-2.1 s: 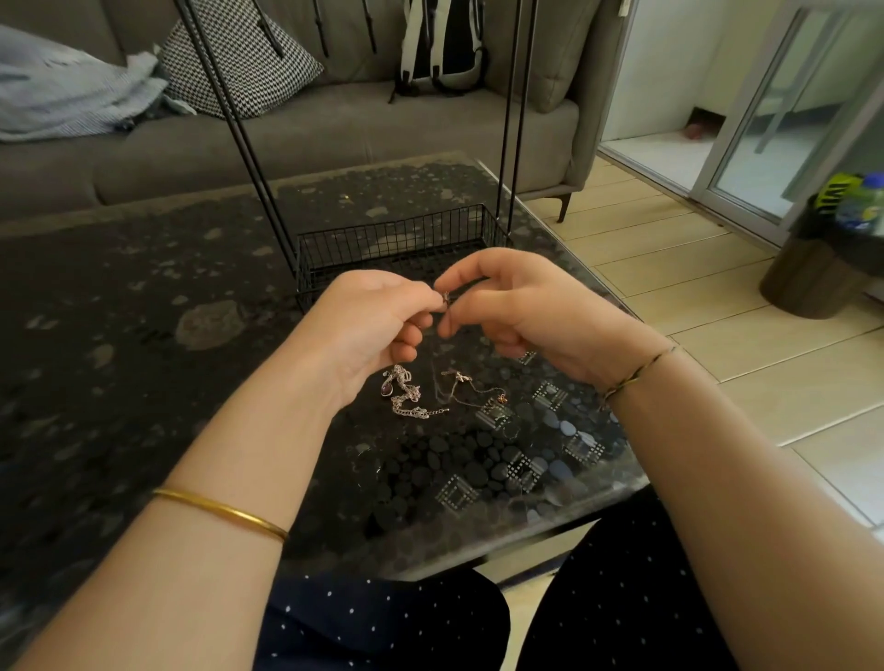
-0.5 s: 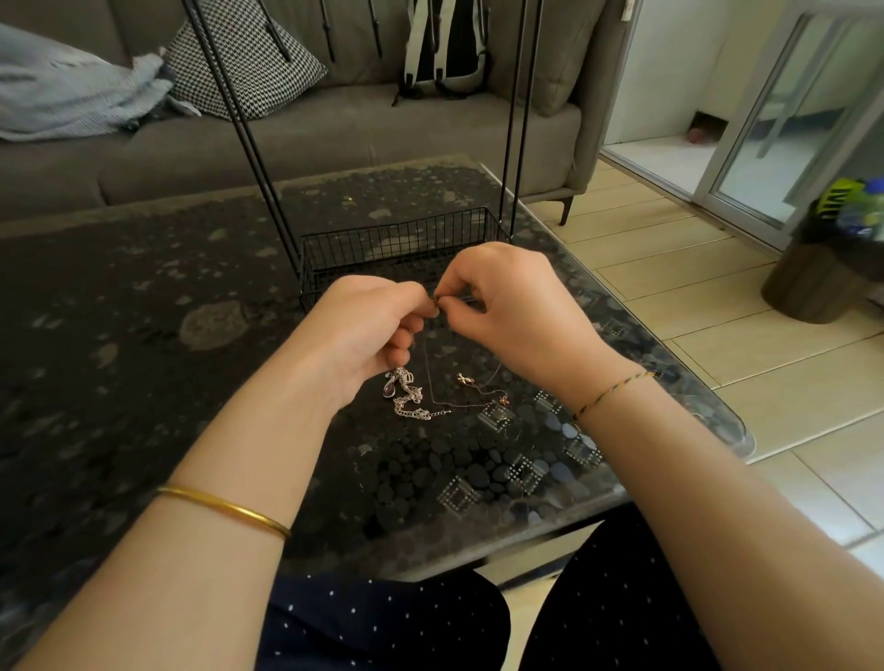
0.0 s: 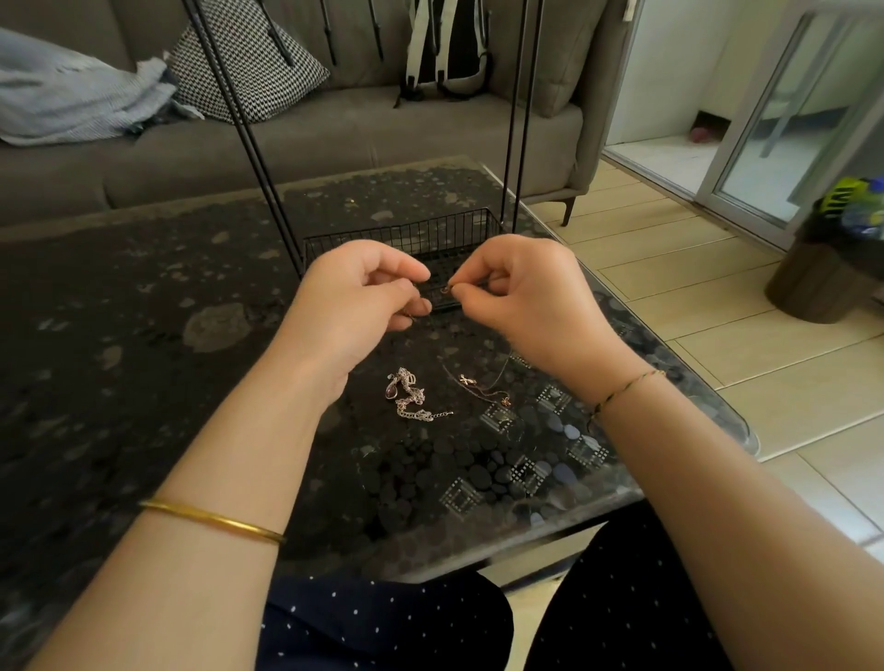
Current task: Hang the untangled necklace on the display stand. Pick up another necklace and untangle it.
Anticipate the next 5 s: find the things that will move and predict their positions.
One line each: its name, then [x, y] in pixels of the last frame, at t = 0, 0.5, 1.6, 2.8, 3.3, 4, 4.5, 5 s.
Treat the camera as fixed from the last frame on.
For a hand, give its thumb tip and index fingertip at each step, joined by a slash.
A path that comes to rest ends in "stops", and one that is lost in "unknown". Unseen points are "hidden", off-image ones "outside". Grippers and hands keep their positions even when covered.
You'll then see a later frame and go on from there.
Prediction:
thin rose-gold necklace: [472, 386] [477, 387] [476, 387] [489, 334] [364, 278] [230, 177] [307, 185] [300, 195]
left hand: [397, 286]/[425, 272] [412, 279]/[430, 263] [421, 278]/[439, 252] [448, 86]/[462, 117] [366, 78]/[373, 86] [248, 0]/outside [265, 45]/[277, 42] [286, 81]/[295, 75]
right hand: [456, 283]/[450, 284] [452, 282]/[448, 289] [449, 283]/[448, 292] [480, 105]/[471, 130] [412, 80]/[406, 93] outside [334, 59]/[331, 51] [332, 94]/[332, 82]

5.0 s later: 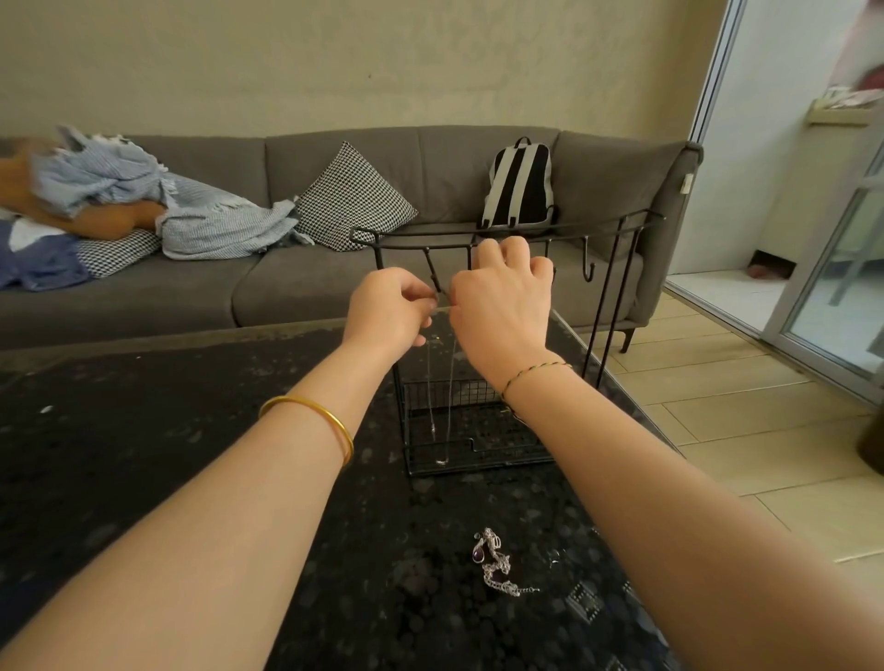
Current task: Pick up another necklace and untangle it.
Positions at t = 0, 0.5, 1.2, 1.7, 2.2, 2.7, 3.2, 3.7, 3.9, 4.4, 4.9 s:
thin rose-gold necklace: [437, 394] [445, 395] [437, 389] [437, 388] [458, 384] [470, 401] stops
silver pendant necklace: [495, 562] [495, 562] [495, 562] [495, 562] [495, 562] [495, 562] [499, 572] [509, 493] [523, 492] [526, 494] [549, 498]
left hand: [430, 296]/[435, 289] [432, 303]/[435, 297] [421, 281]/[432, 283] [425, 284]/[431, 286] [418, 304]/[421, 296] [481, 525]/[473, 510] [507, 524]/[501, 531] [480, 458]/[487, 460] [492, 474]/[513, 476] [503, 478]/[516, 480] [537, 484]/[546, 491]
right hand: [463, 306]/[463, 297] [457, 310]/[461, 302] [483, 263]/[476, 258] [501, 300]/[497, 294] [502, 305]/[501, 309] [526, 540]/[512, 532] [545, 519]/[524, 511] [528, 513]/[526, 515] [554, 485]/[549, 497] [546, 503]/[550, 510] [553, 469]/[557, 504]

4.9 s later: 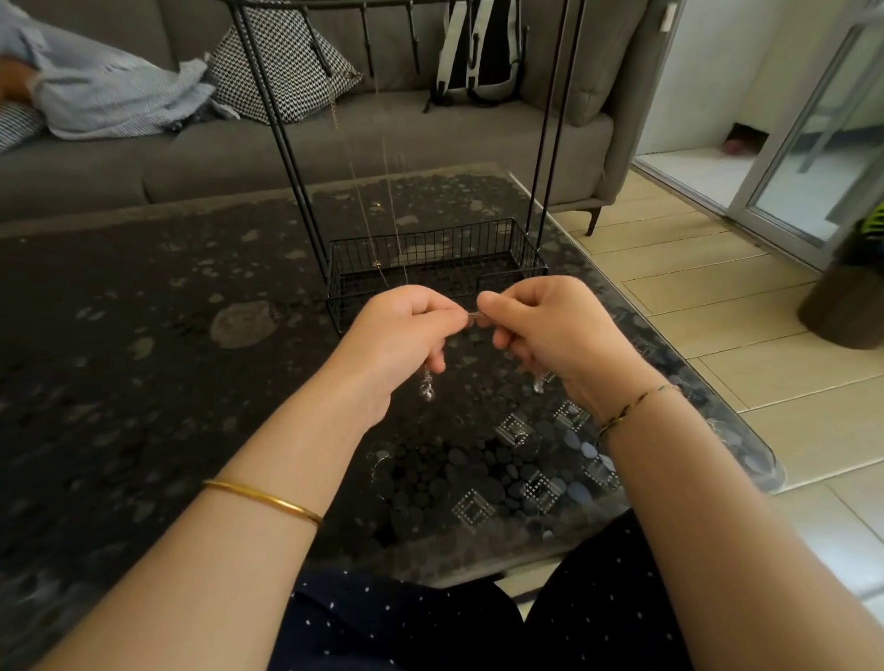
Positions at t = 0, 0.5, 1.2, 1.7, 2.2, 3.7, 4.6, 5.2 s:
silver pendant necklace: [471, 320] [464, 309] [470, 327] [455, 314] [446, 310] [458, 317] [456, 320] [465, 325]
left hand: [461, 310]/[471, 317] [442, 301]/[453, 306] [456, 322]/[465, 318] [424, 297]/[434, 287] [431, 291]/[444, 285] [433, 300]/[458, 284] [437, 302]/[456, 275] [459, 305]/[470, 307]
right hand: [477, 291]/[480, 324] [484, 293]/[480, 320] [512, 264]/[502, 268] [511, 295]/[505, 287] [447, 314]/[453, 316] [482, 296]/[475, 307] [498, 279]/[494, 289] [516, 276]/[508, 304]

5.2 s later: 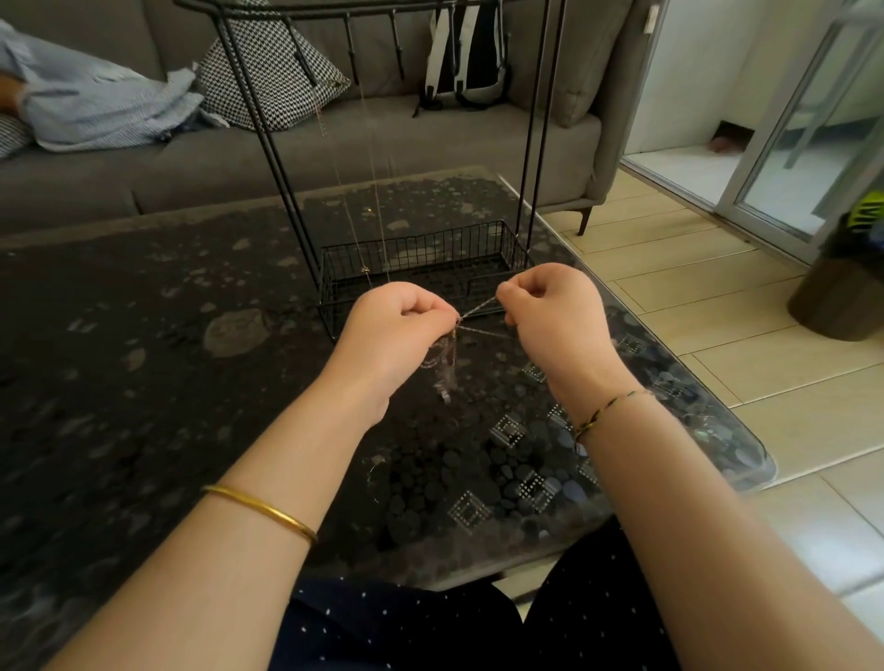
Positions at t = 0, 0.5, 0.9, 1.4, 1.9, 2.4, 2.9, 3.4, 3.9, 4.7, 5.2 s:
silver pendant necklace: [456, 329] [447, 346] [453, 348] [456, 336] [456, 313] [465, 338] [465, 359] [457, 374] [462, 377] [443, 347] [431, 348]
left hand: [449, 309]/[460, 311] [444, 296]/[456, 311] [440, 293]/[444, 320] [386, 287]/[402, 287] [411, 287]/[410, 266] [434, 318]/[430, 243] [407, 323]/[434, 282] [429, 333]/[446, 344] [459, 359]/[462, 358] [398, 285]/[412, 290] [390, 281]/[402, 285]
right hand: [505, 279]/[498, 306] [463, 316]/[453, 323] [448, 311]/[449, 322] [474, 307]/[473, 325] [505, 289]/[499, 290] [483, 309]/[476, 302] [510, 265]/[478, 295] [548, 255]/[526, 258] [557, 278]/[545, 252] [493, 333]/[484, 328] [472, 299]/[470, 308]

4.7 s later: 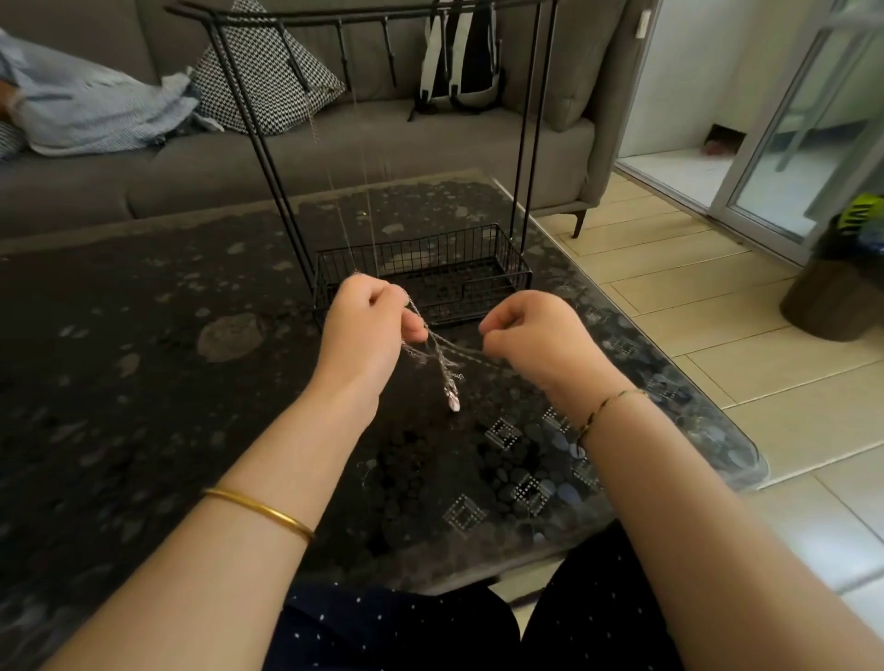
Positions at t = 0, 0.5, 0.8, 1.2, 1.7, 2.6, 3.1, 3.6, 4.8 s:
silver pendant necklace: [438, 350] [425, 351] [458, 349] [459, 350] [446, 344] [458, 336] [461, 333] [470, 357] [452, 320]
left hand: [392, 289]/[407, 293] [384, 284]/[397, 289] [421, 315]/[430, 322] [451, 348]/[455, 356] [393, 303]/[408, 309] [423, 333]/[427, 330] [405, 308]/[416, 308] [463, 324]/[462, 324] [427, 323]/[438, 322]
right hand: [487, 336]/[479, 331] [466, 303]/[464, 312] [501, 259]/[489, 264] [516, 239]/[510, 241] [464, 309]/[459, 322] [470, 295]/[466, 304] [473, 293]/[465, 304] [453, 296]/[452, 304] [474, 287]/[467, 315]

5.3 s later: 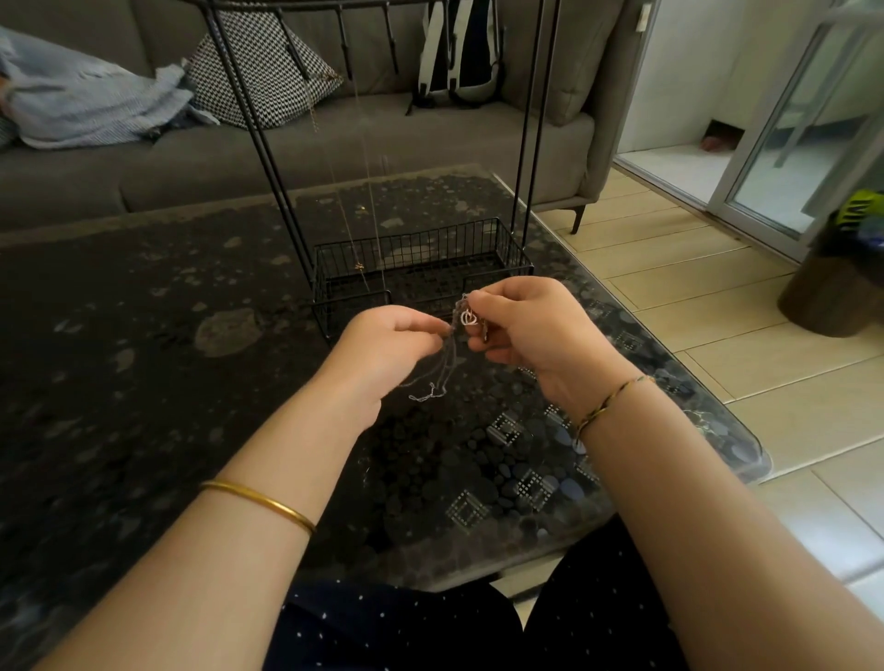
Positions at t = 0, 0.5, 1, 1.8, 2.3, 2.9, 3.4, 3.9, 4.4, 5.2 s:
silver pendant necklace: [457, 328] [455, 327] [435, 330] [438, 334] [462, 332] [455, 329] [451, 328] [471, 336] [455, 330] [460, 333]
left hand: [439, 331]/[458, 317] [450, 314]/[457, 310] [420, 294]/[432, 294] [421, 297]/[441, 296] [448, 317]/[471, 300] [439, 302]/[447, 303] [422, 300]/[437, 302] [458, 331]/[470, 303] [434, 301]/[459, 298] [447, 310]/[460, 309]
right hand: [470, 289]/[460, 305] [470, 292]/[456, 301] [448, 318]/[447, 330] [452, 321]/[449, 335] [471, 302]/[465, 309] [471, 307]/[460, 318] [470, 319]/[461, 337] [482, 297]/[470, 298] [484, 300]/[474, 292] [472, 294]/[469, 296]

